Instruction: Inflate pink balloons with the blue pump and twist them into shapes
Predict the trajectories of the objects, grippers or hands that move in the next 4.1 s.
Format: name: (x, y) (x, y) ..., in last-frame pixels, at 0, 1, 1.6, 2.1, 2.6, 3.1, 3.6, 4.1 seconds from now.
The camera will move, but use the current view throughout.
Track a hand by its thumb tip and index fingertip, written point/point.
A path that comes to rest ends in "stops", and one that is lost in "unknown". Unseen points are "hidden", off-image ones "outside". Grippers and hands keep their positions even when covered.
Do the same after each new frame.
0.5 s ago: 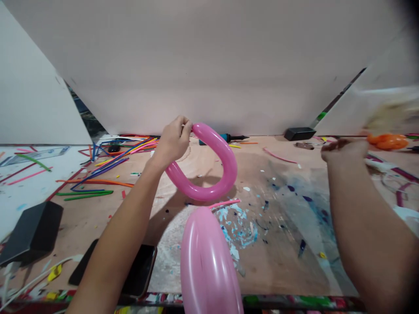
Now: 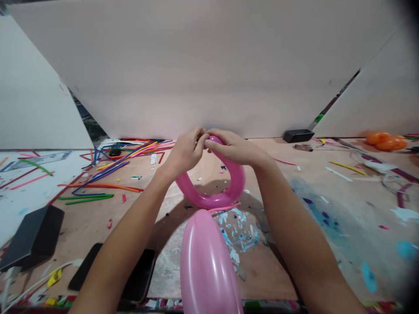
long dark pink balloon: (218, 201) (212, 199) (206, 183) (216, 195) (219, 196) (218, 197) (215, 198) (208, 197)
left hand: (207, 136)/(205, 142) (194, 129)/(192, 135) (183, 123)/(182, 130) (207, 137)/(205, 142) (207, 137)/(204, 141) (205, 132)/(200, 144) (203, 137)/(192, 154) (211, 142)/(207, 133)

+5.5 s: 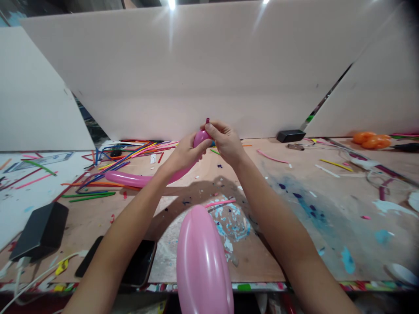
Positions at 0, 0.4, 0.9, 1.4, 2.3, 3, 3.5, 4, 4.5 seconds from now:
long dark pink balloon: (172, 176) (173, 176) (170, 178) (169, 178) (172, 174) (170, 176) (153, 177) (172, 175) (172, 174)
left hand: (213, 139)/(206, 146) (211, 137)/(206, 146) (210, 141)/(205, 146) (209, 140)/(204, 146) (208, 141)/(203, 149) (210, 150)/(206, 148) (205, 149)/(201, 156) (210, 147)/(203, 155) (207, 150)/(201, 156)
right hand: (206, 124)/(201, 130) (202, 126)/(199, 133) (204, 125)/(202, 131) (204, 125)/(201, 130) (208, 121)/(205, 126) (218, 115)/(216, 119) (218, 115)/(214, 121) (211, 119)/(209, 126) (207, 122)/(207, 128)

